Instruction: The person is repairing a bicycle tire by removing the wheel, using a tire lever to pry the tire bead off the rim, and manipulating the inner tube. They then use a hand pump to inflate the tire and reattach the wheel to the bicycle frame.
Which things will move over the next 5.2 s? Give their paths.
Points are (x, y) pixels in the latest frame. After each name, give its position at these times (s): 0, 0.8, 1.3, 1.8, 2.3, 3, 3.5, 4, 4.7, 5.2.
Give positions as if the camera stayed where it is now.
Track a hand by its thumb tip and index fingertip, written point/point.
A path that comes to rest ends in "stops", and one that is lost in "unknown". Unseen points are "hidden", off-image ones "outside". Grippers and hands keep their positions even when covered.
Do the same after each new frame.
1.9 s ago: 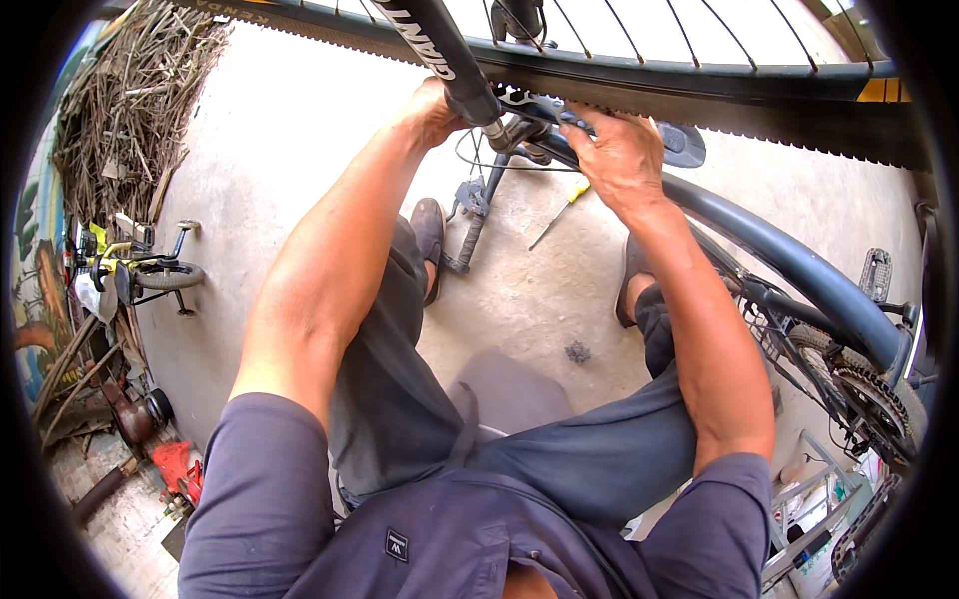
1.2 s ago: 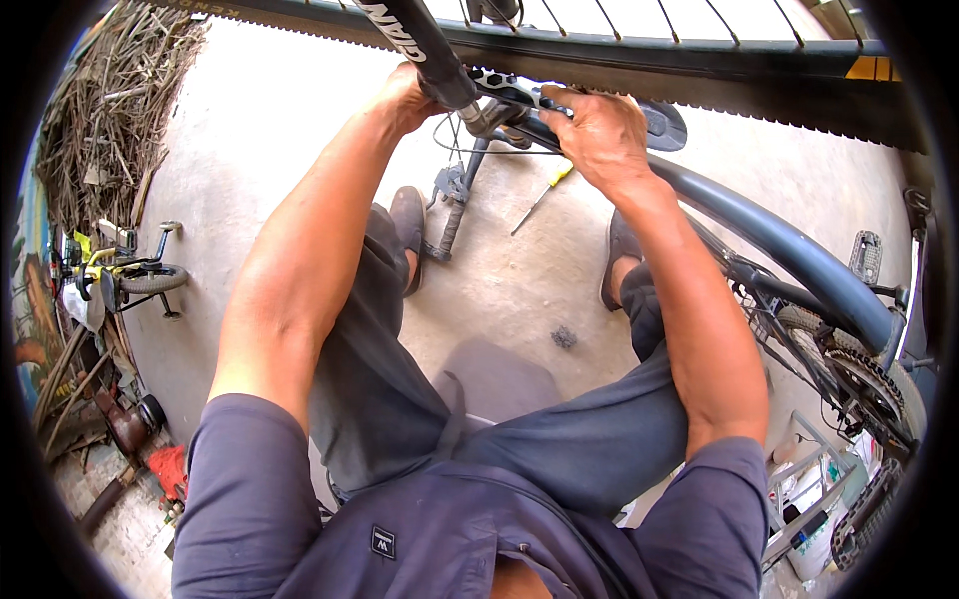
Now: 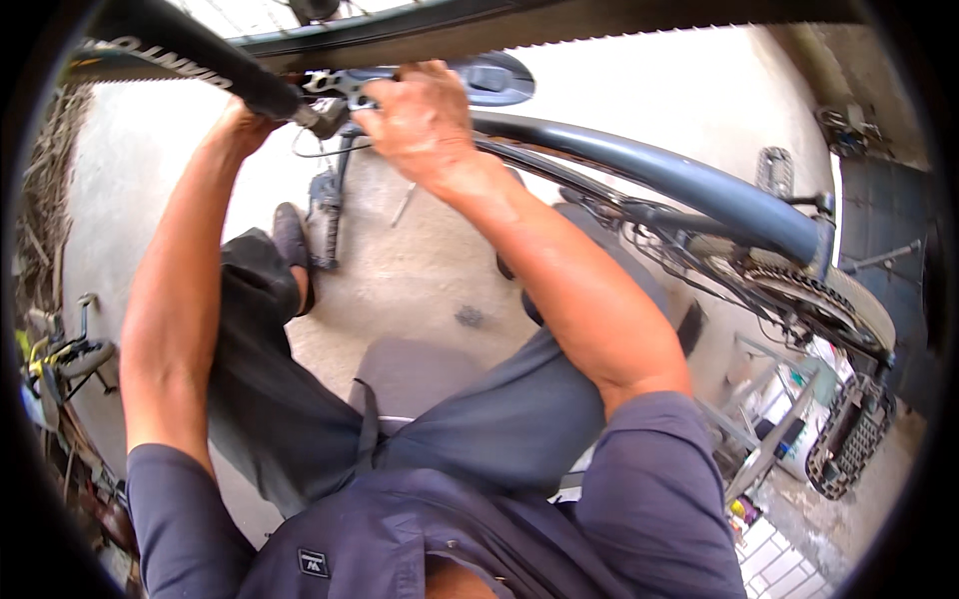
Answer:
flat multi-hole metal wrench: (351, 88) (351, 88) (355, 79) (354, 81) (347, 85) (359, 81) (376, 92) (428, 75) (332, 200) (229, 121)
left hand: (285, 76)/(295, 73) (286, 80)/(292, 68) (287, 81)/(295, 68) (284, 82)/(293, 68) (284, 82)/(293, 69) (288, 82)/(299, 66) (302, 74)/(306, 76) (299, 125)/(308, 130) (319, 194)/(340, 196) (224, 143)/(236, 144)
right hand: (367, 112)/(374, 91) (362, 114)/(371, 92) (367, 101)/(376, 84) (367, 103)/(376, 90) (356, 110)/(368, 96) (369, 100)/(382, 82) (393, 124)/(392, 95) (424, 114)/(434, 88) (332, 199)/(327, 212) (322, 234)/(340, 232)

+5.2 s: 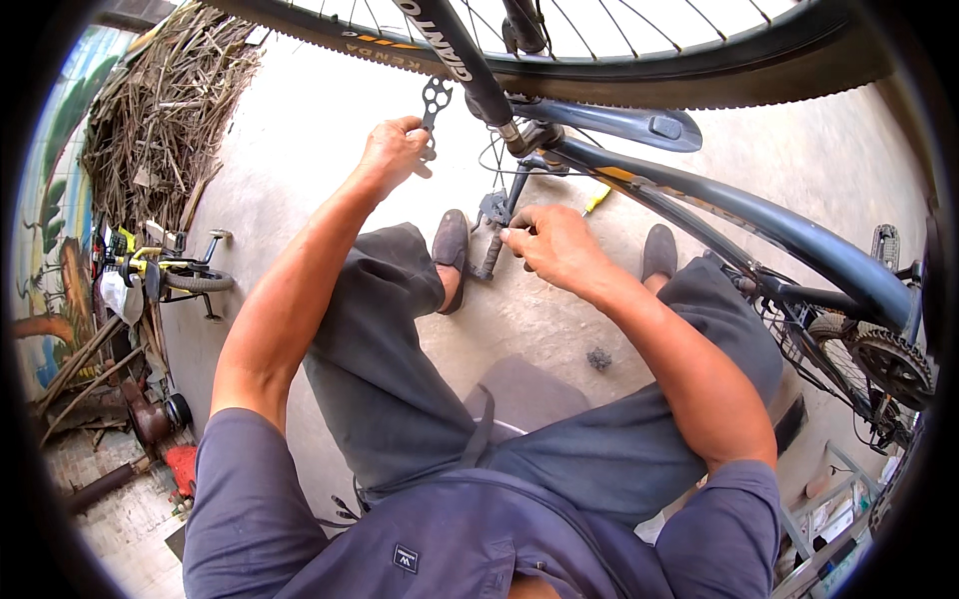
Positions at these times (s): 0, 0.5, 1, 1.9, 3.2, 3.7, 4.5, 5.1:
flat multi-hole metal wrench: (432, 117) (452, 121) (452, 114) (445, 104) (444, 114) (450, 111) (441, 109) (450, 116)
left hand: (425, 134)/(433, 139) (441, 130)/(442, 129) (450, 117)/(453, 107) (436, 109)/(435, 110) (468, 122)/(459, 104) (470, 120)/(463, 106) (461, 114)/(457, 102) (469, 119)/(461, 111)
right hand: (504, 233)/(517, 239) (518, 213)/(532, 211) (603, 120)/(609, 138) (600, 87)/(601, 104) (587, 80)/(583, 101) (616, 86)/(613, 105) (615, 81)/(609, 105) unknown

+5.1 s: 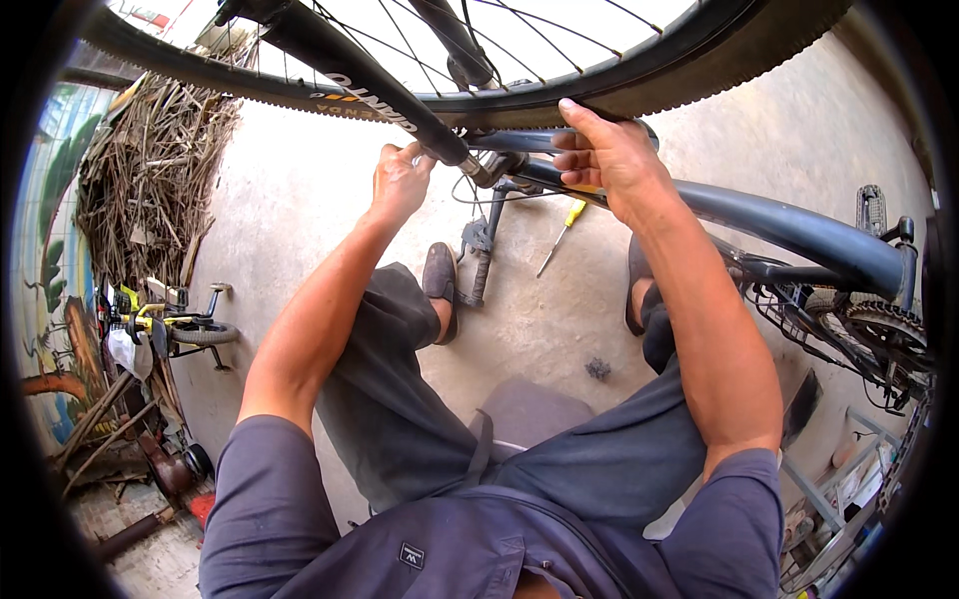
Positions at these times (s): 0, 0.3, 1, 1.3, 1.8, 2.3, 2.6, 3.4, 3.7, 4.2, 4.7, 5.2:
blue-gray plastic bicycle mudguard: (536, 141) (536, 141) (536, 141) (536, 141) (530, 140) (541, 142) (554, 141) (566, 139) stops
left hand: (436, 156)/(428, 149) (422, 146)/(424, 135) (426, 150)/(424, 138) (424, 145)/(424, 134) (431, 143)/(429, 132) (434, 142)/(435, 127) (433, 149)/(433, 134) (424, 145)/(426, 135) (435, 156)/(435, 150) (422, 149)/(424, 136) stops

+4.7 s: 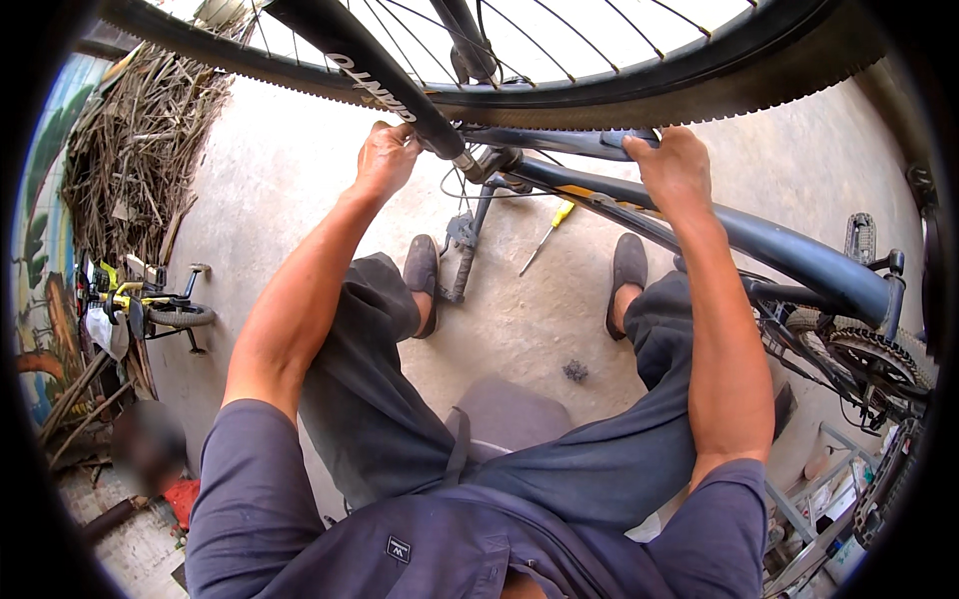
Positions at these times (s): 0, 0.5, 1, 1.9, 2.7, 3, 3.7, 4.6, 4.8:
left hand: (419, 142)/(421, 134) (418, 141)/(415, 130) (408, 145)/(403, 139) (396, 131)/(396, 121) (410, 142)/(410, 129) (406, 137)/(403, 126) stops

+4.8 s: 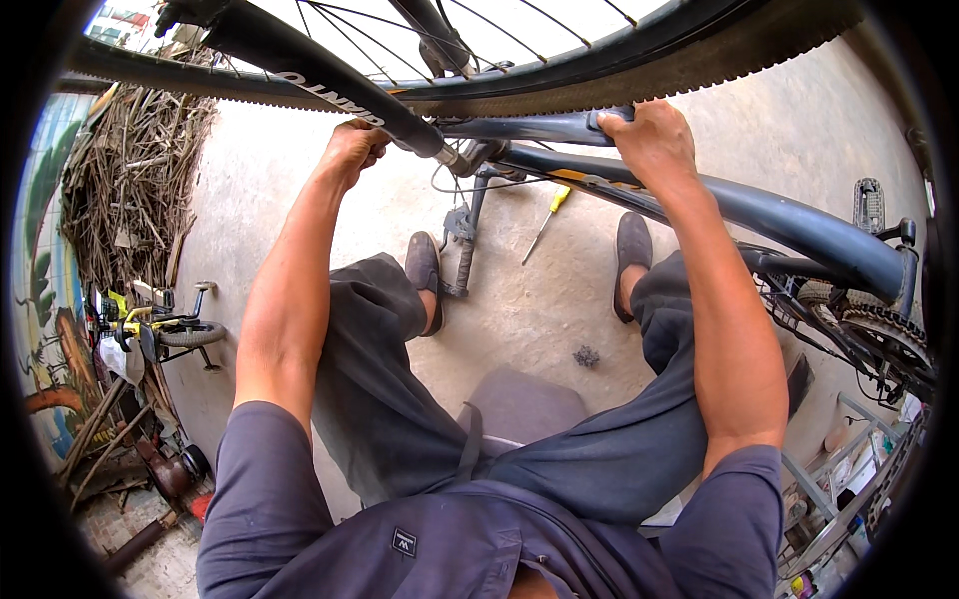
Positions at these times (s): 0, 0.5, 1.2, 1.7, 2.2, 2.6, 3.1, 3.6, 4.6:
left hand: (391, 131)/(386, 131) (388, 128)/(384, 127) (387, 129)/(383, 126) (392, 130)/(388, 128) (393, 129)/(386, 130) (402, 130)/(396, 132) (388, 131)/(384, 137) (386, 130)/(382, 133) (370, 129)/(368, 130)
right hand: (605, 122)/(630, 128) (605, 121)/(631, 130) (605, 122)/(635, 130) (608, 122)/(636, 132) (617, 119)/(620, 111) (612, 119)/(632, 120) (608, 121)/(631, 119) (605, 121)/(623, 118) (601, 117)/(610, 118)

